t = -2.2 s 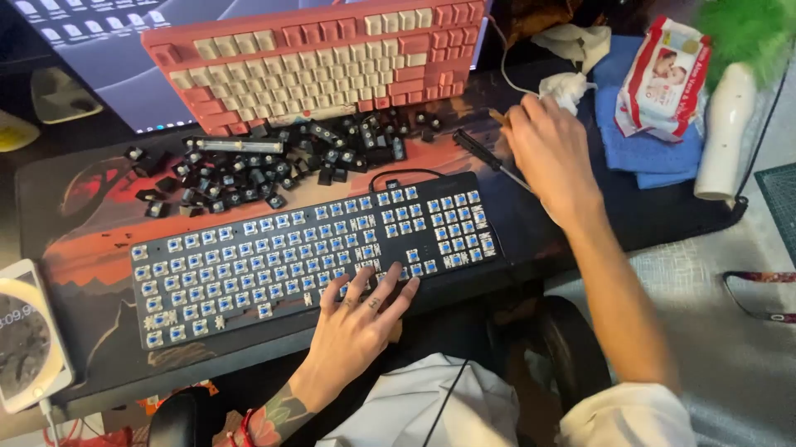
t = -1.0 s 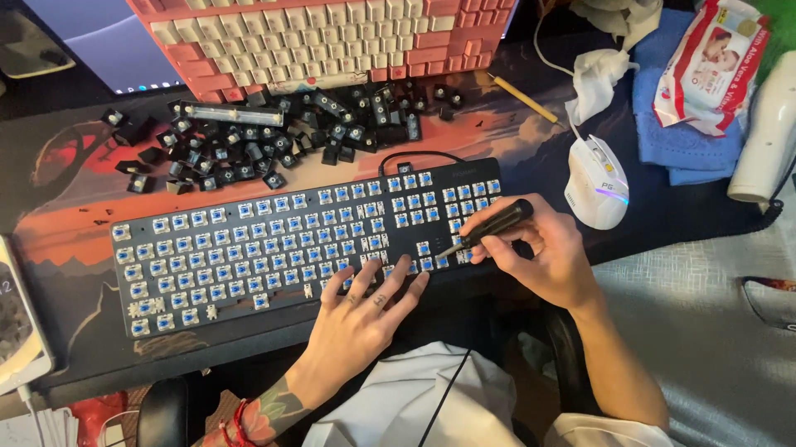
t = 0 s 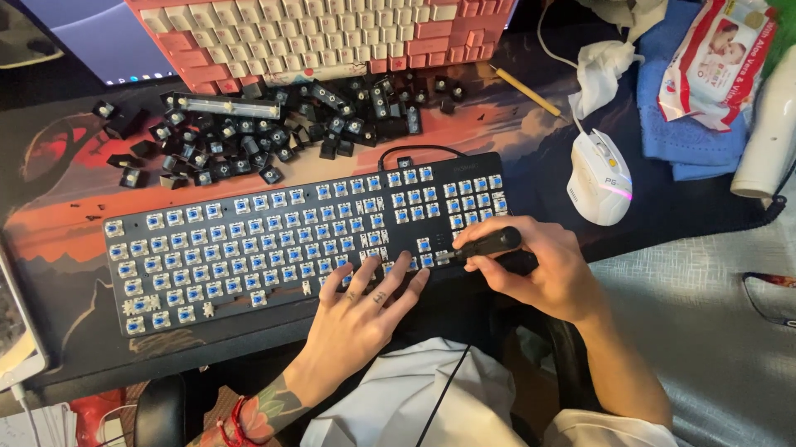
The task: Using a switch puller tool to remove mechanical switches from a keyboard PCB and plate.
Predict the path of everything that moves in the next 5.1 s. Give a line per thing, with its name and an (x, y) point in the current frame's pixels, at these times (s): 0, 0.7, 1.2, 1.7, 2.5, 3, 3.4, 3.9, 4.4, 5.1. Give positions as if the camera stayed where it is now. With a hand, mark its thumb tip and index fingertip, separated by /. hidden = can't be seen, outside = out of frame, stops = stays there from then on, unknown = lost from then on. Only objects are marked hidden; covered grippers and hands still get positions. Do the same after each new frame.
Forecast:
black-handled screwdriver: (483, 246) (486, 259) (485, 262) (478, 256) (485, 269) (480, 264) (477, 269) (479, 272) (491, 282) (479, 264)
right hand: (477, 262)/(474, 238) (471, 274)/(470, 252) (464, 309)/(454, 270) (499, 266)/(493, 262) (481, 294)/(479, 270) (492, 280)/(478, 265) (484, 295)/(475, 282) (478, 312)/(463, 268) (473, 320)/(471, 285) (480, 275)/(444, 252)

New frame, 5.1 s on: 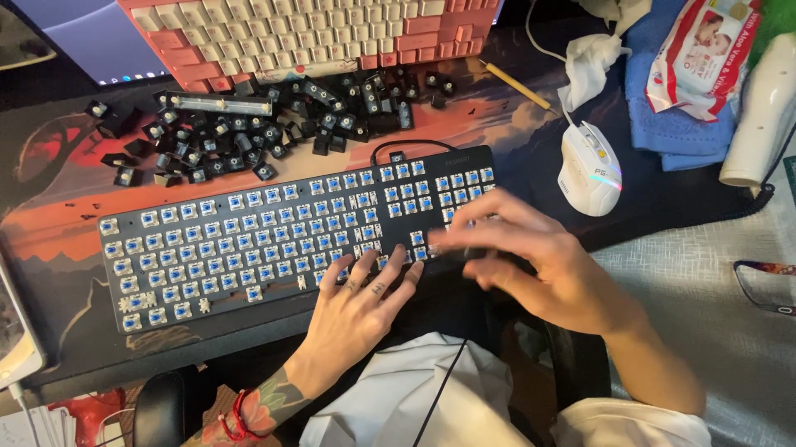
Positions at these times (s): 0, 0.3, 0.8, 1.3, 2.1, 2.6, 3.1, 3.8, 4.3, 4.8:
black-handled screwdriver: (470, 253) (475, 253) (537, 241) (532, 260) (542, 256) (540, 260) (542, 183) (536, 197) (531, 210) (477, 199)
left hand: (389, 282)/(414, 266) (392, 280)/(414, 268) (409, 284)/(411, 270) (425, 255)/(422, 253) (414, 272)/(412, 197) (403, 280)/(404, 155) (400, 283)/(403, 160) (402, 286)/(392, 156) (416, 287)/(396, 173) (415, 286)/(387, 173)
right hand: (471, 263)/(435, 241) (452, 275)/(454, 253) (570, 251)/(554, 222) (561, 263)/(541, 240) (559, 251)/(542, 244) (457, 270)/(459, 213) (468, 262)/(407, 153) (468, 246)/(451, 151) (559, 216)/(524, 205) (474, 214)/(463, 195)

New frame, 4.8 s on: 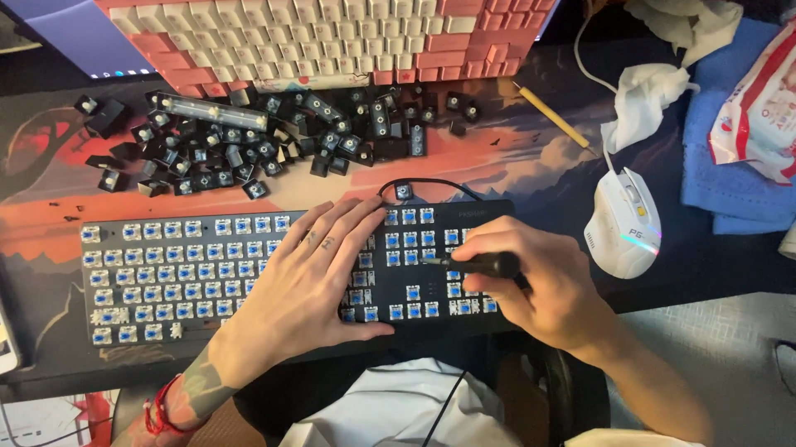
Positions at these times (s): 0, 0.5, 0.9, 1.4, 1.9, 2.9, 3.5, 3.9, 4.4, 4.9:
black-handled screwdriver: (476, 264) (470, 267) (473, 253) (433, 301) (430, 276) (446, 275) (429, 276) (416, 292) (443, 277) (471, 250)
left hand: (399, 335)/(382, 212) (399, 335)/(380, 212) (400, 335)/(380, 212) (398, 326)/(393, 224) (421, 294)/(440, 269) (428, 281)/(429, 278) (436, 301)/(427, 257) (429, 308)/(425, 300) (446, 316)/(423, 256) (391, 193)/(414, 191)
right hand: (469, 283)/(461, 255) (455, 288)/(456, 258) (461, 260)/(465, 242) (410, 323)/(419, 285) (425, 343)/(401, 255) (437, 310)/(401, 259) (418, 310)/(424, 295) (417, 310)/(398, 309) (444, 295)/(444, 277) (467, 255)/(466, 246)

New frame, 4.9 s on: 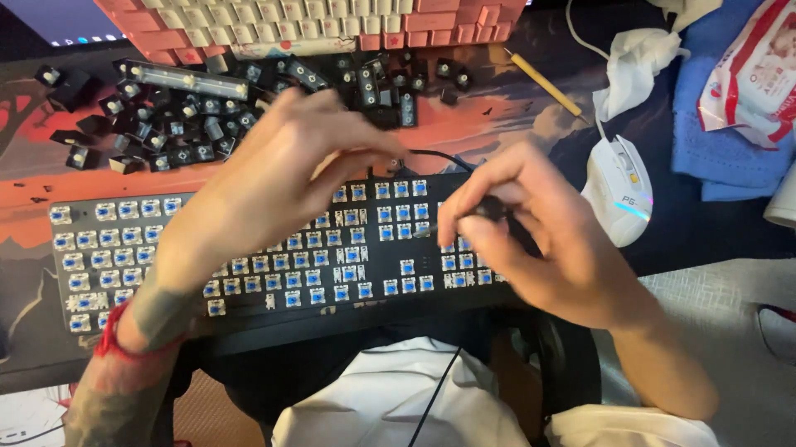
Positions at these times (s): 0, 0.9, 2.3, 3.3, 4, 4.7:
black-handled screwdriver: (473, 215) (448, 236) (429, 236) (451, 236) (435, 248) hidden
left hand: (386, 161)/(410, 159) (374, 311)/(341, 181) (368, 309)/(337, 181) (371, 309)/(338, 179) (372, 310)/(340, 179) (376, 312)/(343, 181)
right hand: (469, 220)/(468, 211) (530, 255)/(465, 224) (474, 224)/(479, 247) (533, 240)/(490, 235) (430, 257)/(482, 295) (428, 252)/(463, 256)

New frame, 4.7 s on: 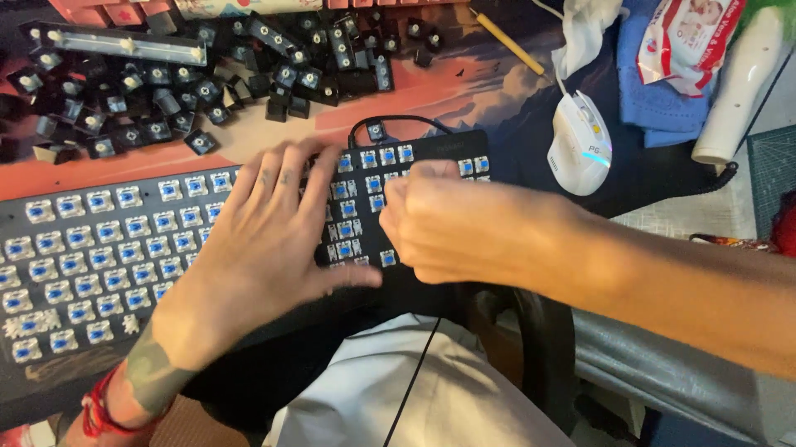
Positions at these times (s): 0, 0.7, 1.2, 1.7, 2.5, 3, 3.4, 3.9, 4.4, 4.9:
left hand: (385, 281)/(333, 147) (429, 221)/(436, 208) (359, 136)/(382, 134) (338, 237)/(344, 138) stops
right hand: (429, 213)/(462, 213) (416, 237)/(448, 204) (487, 208)/(478, 249) (447, 197)/(477, 233) (456, 197)/(463, 213) (478, 200)/(479, 221) (487, 185)/(488, 183) (488, 172)/(499, 215) (495, 172)/(509, 224) (529, 193)/(421, 177)

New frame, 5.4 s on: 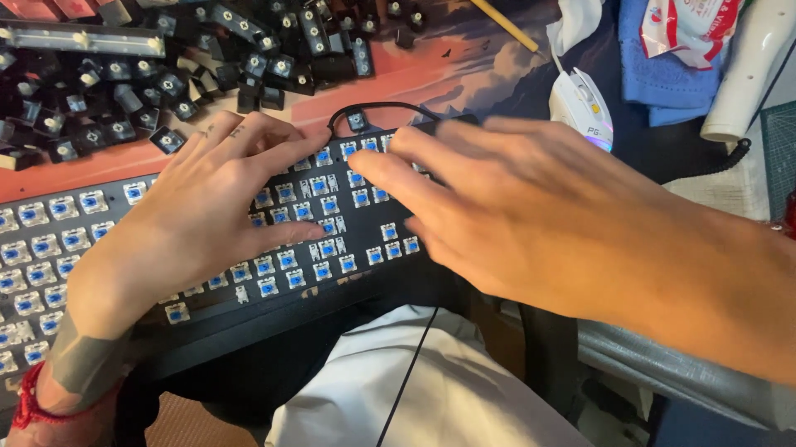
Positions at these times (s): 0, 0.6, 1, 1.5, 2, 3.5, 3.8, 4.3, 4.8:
black-handled screwdriver: hidden hidden hidden hidden hidden (504, 194) (606, 188) (529, 89) (514, 98)
left hand: (320, 236)/(323, 135) (319, 237)/(324, 134) (319, 236)/(325, 133) (321, 238)/(321, 137) (317, 238)/(317, 142) (349, 238)/(330, 193) (381, 219)/(391, 181) (401, 202)/(395, 185) (402, 205)/(400, 189)
right hand: (436, 211)/(373, 168) (401, 208)/(382, 149) (363, 219)/(377, 158) (437, 181)/(320, 160) (440, 173)/(329, 150) (466, 180)/(404, 158) (612, 194)/(638, 155) (546, 140)/(534, 142) (544, 86)/(526, 65)

